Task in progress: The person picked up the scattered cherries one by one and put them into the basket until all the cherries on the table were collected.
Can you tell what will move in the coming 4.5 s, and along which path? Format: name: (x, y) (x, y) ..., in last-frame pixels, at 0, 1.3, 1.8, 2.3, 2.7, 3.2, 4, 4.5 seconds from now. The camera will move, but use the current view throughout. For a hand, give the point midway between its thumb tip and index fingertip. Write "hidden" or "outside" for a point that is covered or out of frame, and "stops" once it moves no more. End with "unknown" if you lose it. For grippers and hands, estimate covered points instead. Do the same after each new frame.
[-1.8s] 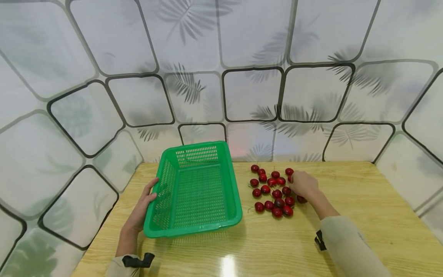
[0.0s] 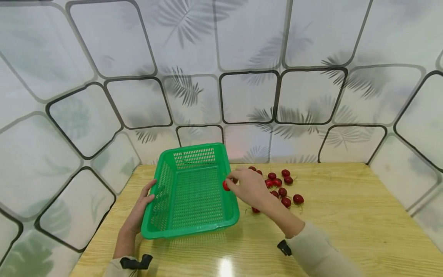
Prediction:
red cherry: (226, 185) (209, 220) (209, 221) (201, 219) stops
right hand: (227, 182) (208, 216) (209, 217) (208, 214) (204, 208) (213, 191) (293, 190) (306, 213)

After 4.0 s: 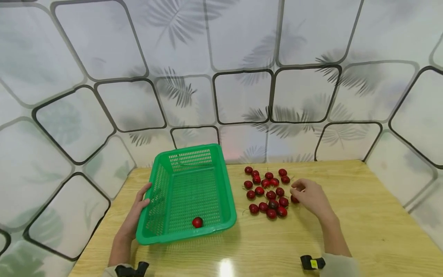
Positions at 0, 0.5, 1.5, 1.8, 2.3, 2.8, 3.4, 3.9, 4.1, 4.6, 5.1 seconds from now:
red cherry: (294, 199) (294, 199) (294, 200) (293, 201) (288, 189) (247, 187) (213, 203) (212, 211) (217, 213) (219, 220) (215, 206)
right hand: (290, 190) (304, 213) (301, 213) (302, 212) (296, 200) (255, 195) (224, 207) (221, 213) stops

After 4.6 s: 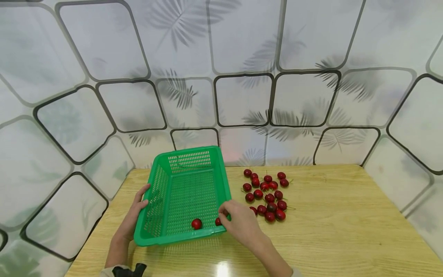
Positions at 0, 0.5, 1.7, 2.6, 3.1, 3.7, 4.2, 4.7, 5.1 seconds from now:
red cherry: (219, 222) (214, 207) stops
red cherry: (282, 205) (282, 205) (282, 205) (282, 205) (282, 205) (281, 202) (280, 201) (279, 192) (262, 189)
right hand: (220, 215) (219, 214) (241, 198) (291, 204) (295, 209) (293, 209) (293, 207) (290, 198) (272, 194)

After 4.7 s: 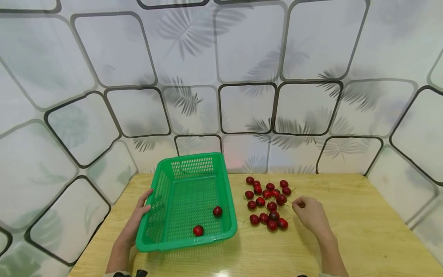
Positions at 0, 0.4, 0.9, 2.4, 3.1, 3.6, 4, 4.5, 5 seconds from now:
red cherry: (281, 199) (265, 195) (230, 205) (206, 218) stops
right hand: (292, 205) (274, 201) (243, 211) (235, 218) (236, 218) (236, 218) (236, 217) (249, 211) (267, 204)

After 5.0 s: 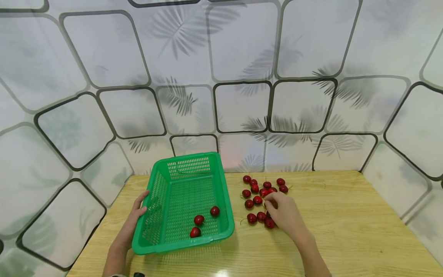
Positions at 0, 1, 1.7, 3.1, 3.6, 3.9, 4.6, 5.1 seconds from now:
red cherry: (280, 222) (280, 222) (280, 222) (283, 220) (277, 209) (264, 205) (235, 205) (222, 218)
right hand: (264, 203) (291, 204) (294, 210) (283, 212) (276, 204) (264, 202) (238, 209) (223, 221)

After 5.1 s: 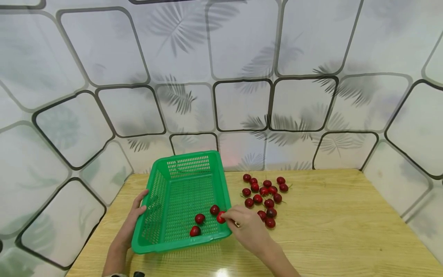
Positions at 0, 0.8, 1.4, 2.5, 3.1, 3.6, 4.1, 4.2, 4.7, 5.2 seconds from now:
red cherry: (221, 217) (220, 225) (214, 231) stops
right hand: (223, 220) (221, 223) (221, 223) (221, 222) (221, 222) (225, 219) (238, 210) (241, 208) (265, 200) (278, 206)

